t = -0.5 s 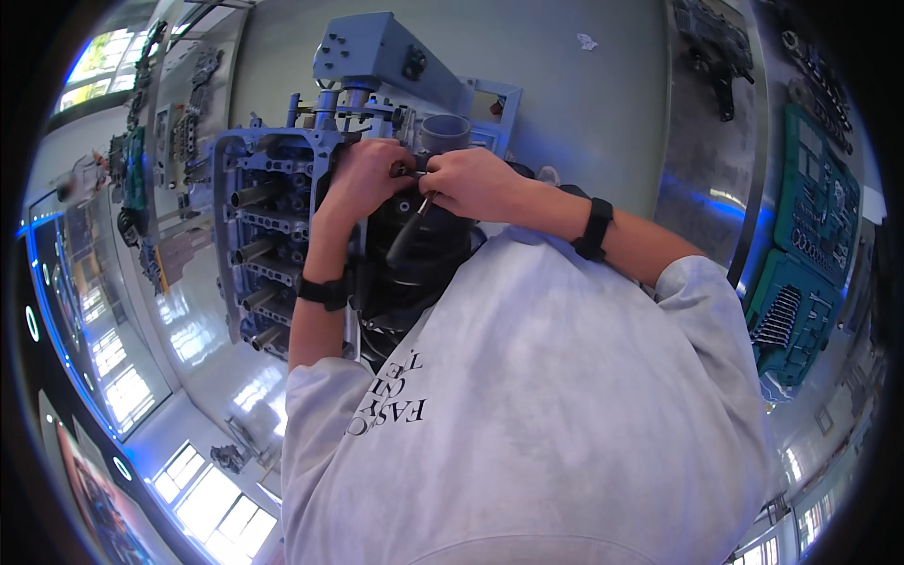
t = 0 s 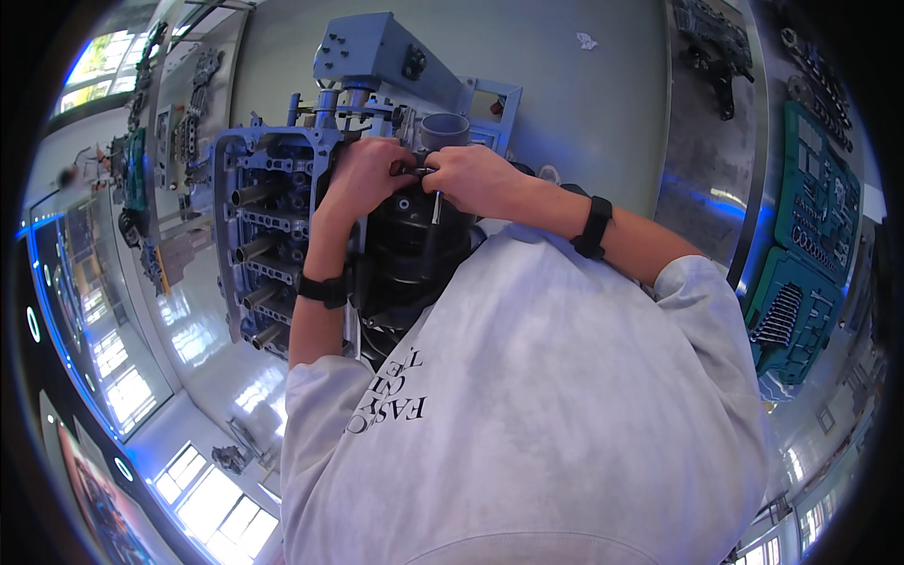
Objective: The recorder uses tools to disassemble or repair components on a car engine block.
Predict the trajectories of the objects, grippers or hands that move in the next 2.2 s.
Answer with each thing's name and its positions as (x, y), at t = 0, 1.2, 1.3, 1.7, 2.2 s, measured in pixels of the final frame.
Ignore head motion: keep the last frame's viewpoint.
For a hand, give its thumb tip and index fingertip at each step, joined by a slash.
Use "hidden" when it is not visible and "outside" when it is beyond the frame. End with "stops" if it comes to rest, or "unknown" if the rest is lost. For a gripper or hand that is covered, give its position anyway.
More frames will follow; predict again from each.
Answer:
ratchet wrench with black handle: (434, 230) (405, 168) (413, 225) (420, 137) (419, 137)
right hand: (449, 194)/(438, 188) (428, 186)/(432, 173) (430, 198)/(431, 180) (424, 179)/(432, 181) (426, 180)/(435, 180)

